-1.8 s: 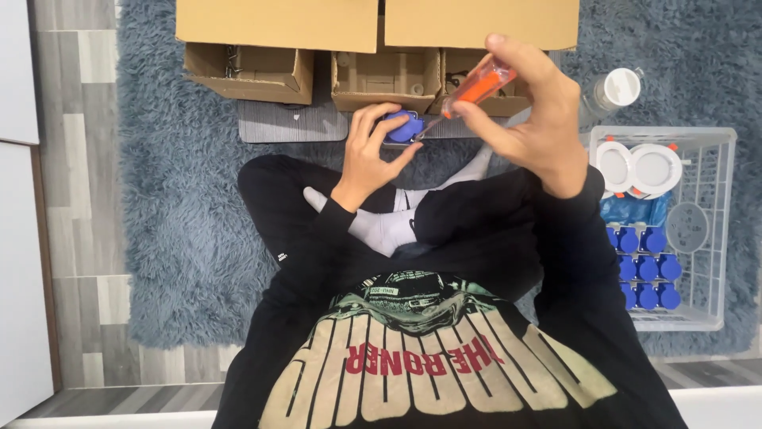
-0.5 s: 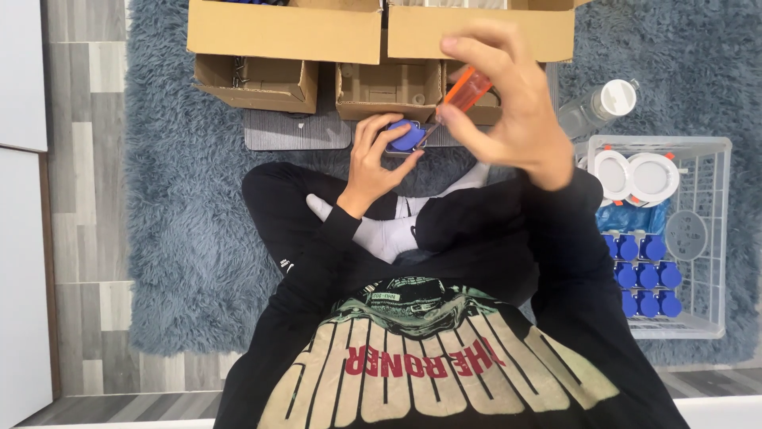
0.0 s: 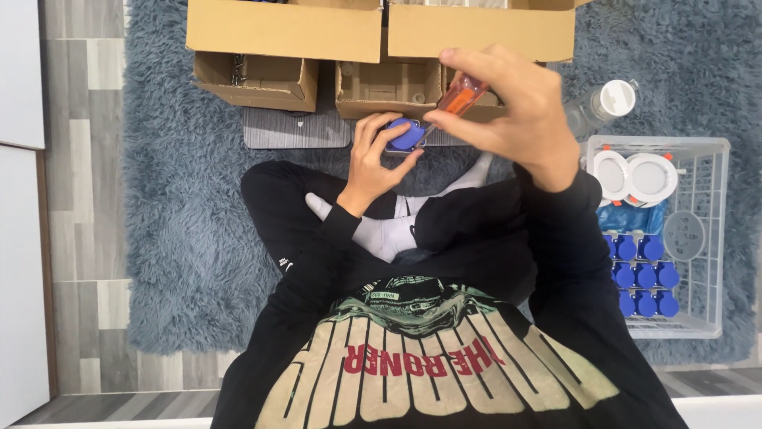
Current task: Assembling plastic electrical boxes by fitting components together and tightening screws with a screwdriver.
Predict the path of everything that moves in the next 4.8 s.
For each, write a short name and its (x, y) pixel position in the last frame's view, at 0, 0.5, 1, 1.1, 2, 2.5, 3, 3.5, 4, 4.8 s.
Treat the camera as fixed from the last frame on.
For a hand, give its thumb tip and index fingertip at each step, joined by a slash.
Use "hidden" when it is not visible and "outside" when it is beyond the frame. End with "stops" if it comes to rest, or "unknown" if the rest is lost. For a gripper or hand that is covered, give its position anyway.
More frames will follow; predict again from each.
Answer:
orange-handled screwdriver: (456, 101) (453, 105) (456, 111) (459, 113) (469, 112) (463, 113) (454, 115) (462, 120) (450, 114) (448, 124)
right hand: (431, 109)/(445, 53) (445, 118)/(440, 49) (429, 124)/(450, 75) (418, 119)/(457, 71) (422, 119)/(465, 62) (457, 136)/(451, 71) (445, 127)/(440, 66) (427, 115)/(453, 75) (465, 143)/(451, 64) (446, 151)/(449, 96)

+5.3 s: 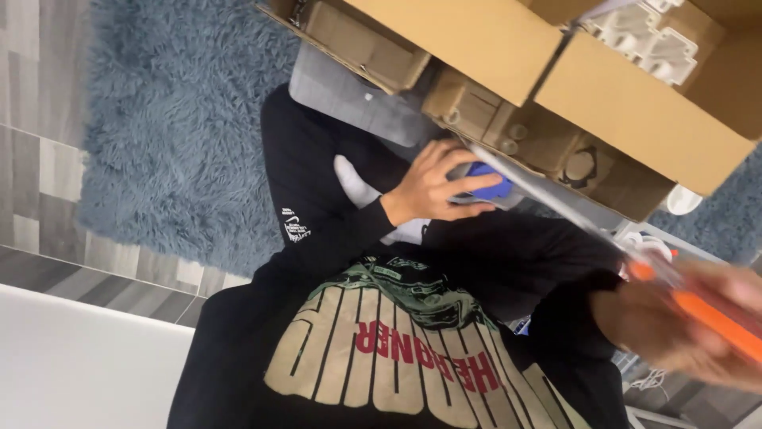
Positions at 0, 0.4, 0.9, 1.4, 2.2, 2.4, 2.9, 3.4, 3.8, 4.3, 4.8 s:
orange-handled screwdriver: (667, 280) (445, 99) (456, 76) (526, 119) (548, 215) (550, 222) (535, 224) (537, 234) (487, 230) (442, 201) (463, 188)
electrical box with blue cap: (489, 182) (489, 181) (488, 178) (487, 175) (487, 175) (487, 175) (487, 175) (487, 175) (487, 175) (479, 158) (465, 150)
small metal screw: hidden hidden hidden (373, 19) (438, 147) (437, 150) (422, 146) (422, 169) (440, 180) (469, 199) (512, 227)
left hand: (494, 203)/(500, 175) (494, 201)/(498, 177) (489, 213)/(489, 171) (397, 145)/(382, 112) (432, 148)/(441, 137) (428, 146)/(433, 136) (410, 140)/(409, 133) (420, 167)/(419, 153) (478, 238)/(511, 220) (436, 204)/(438, 173) (449, 181)/(457, 179)
right hand: (719, 345)/(751, 318) (447, 128)/(487, 111) (454, 95)/(501, 77) (550, 145)/(596, 145) (582, 237)/(593, 228) (583, 245)/(592, 235) (561, 242)/(575, 235) (555, 246)/(582, 235) (466, 232)/(497, 207) (464, 181)/(498, 160) (452, 167)/(484, 150)

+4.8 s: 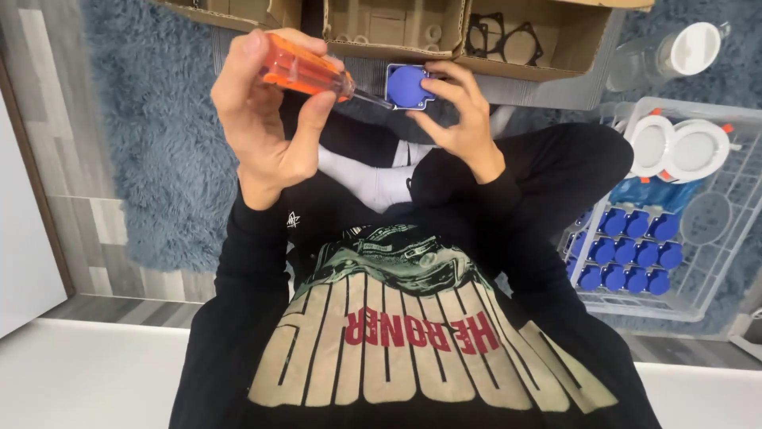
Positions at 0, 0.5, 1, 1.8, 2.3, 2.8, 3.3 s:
orange-handled screwdriver: (319, 76) (339, 75) (365, 80) (379, 84) (381, 84) (375, 78) (377, 89)
left hand: (333, 88)/(256, 42) (352, 91)/(302, 39) (341, 86)/(360, 43) (366, 86)/(399, 25) (398, 115)/(409, 30) (386, 80)/(385, 33) (368, 81)/(382, 51)

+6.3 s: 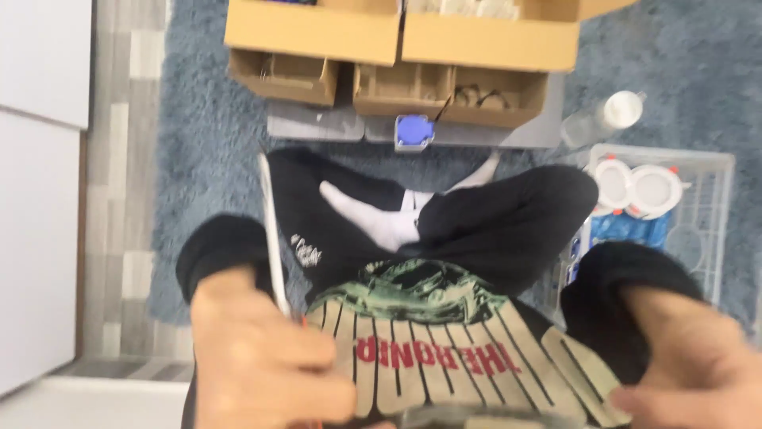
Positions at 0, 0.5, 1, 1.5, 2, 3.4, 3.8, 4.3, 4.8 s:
orange-handled screwdriver: hidden hidden (233, 314) (377, 231) (394, 122) (463, 181) (472, 198) stops
small metal screw: hidden hidden hidden hidden hidden (351, 184) (370, 200) (363, 198) (370, 212)
right hand: (641, 416)/(636, 341) (633, 387)/(638, 340) (512, 291)/(508, 264) (365, 246)/(357, 199) (414, 146)/(429, 94) (483, 184)/(514, 166) (496, 198)/(522, 178) (493, 200)/(519, 180) (486, 194)/(513, 166)

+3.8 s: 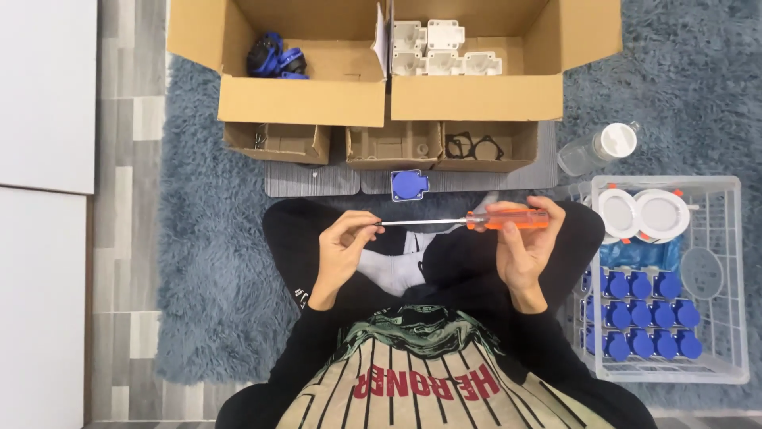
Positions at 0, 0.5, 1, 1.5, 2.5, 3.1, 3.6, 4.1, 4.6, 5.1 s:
orange-handled screwdriver: (483, 220) (484, 221) (484, 220) (418, 235) (375, 143) (395, 141) stops
small metal screw: (377, 224) (371, 221) (379, 235) (383, 220) (398, 175) (405, 178) stops
left hand: (373, 227)/(378, 219) (367, 221)/(369, 214) (379, 236)/(378, 232) (416, 244)/(419, 214) (390, 154)/(370, 125) (393, 137)/(403, 98) (402, 137)/(410, 104) (410, 144)/(405, 99) (414, 146)/(412, 102) (408, 137)/(411, 102)
right hand: (508, 221)/(536, 200) (505, 223)/(533, 201) (498, 217)/(526, 187) (414, 244)/(421, 204) (406, 209)/(404, 197) stops

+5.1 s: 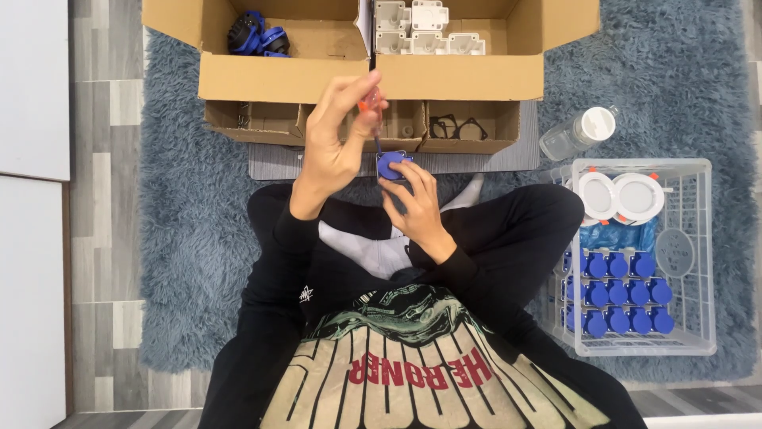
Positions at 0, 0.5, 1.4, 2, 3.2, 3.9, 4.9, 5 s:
orange-handled screwdriver: (371, 113) (375, 116) (372, 117) (375, 117) (368, 119) (366, 119) (378, 128) (357, 150)
left hand: (380, 113)/(380, 75) (372, 110)/(379, 72) (369, 109)/(376, 73) (392, 125)/(384, 82) (360, 111)/(368, 77) (383, 126)/(370, 82) (389, 143)/(384, 93) (378, 165)/(354, 109)

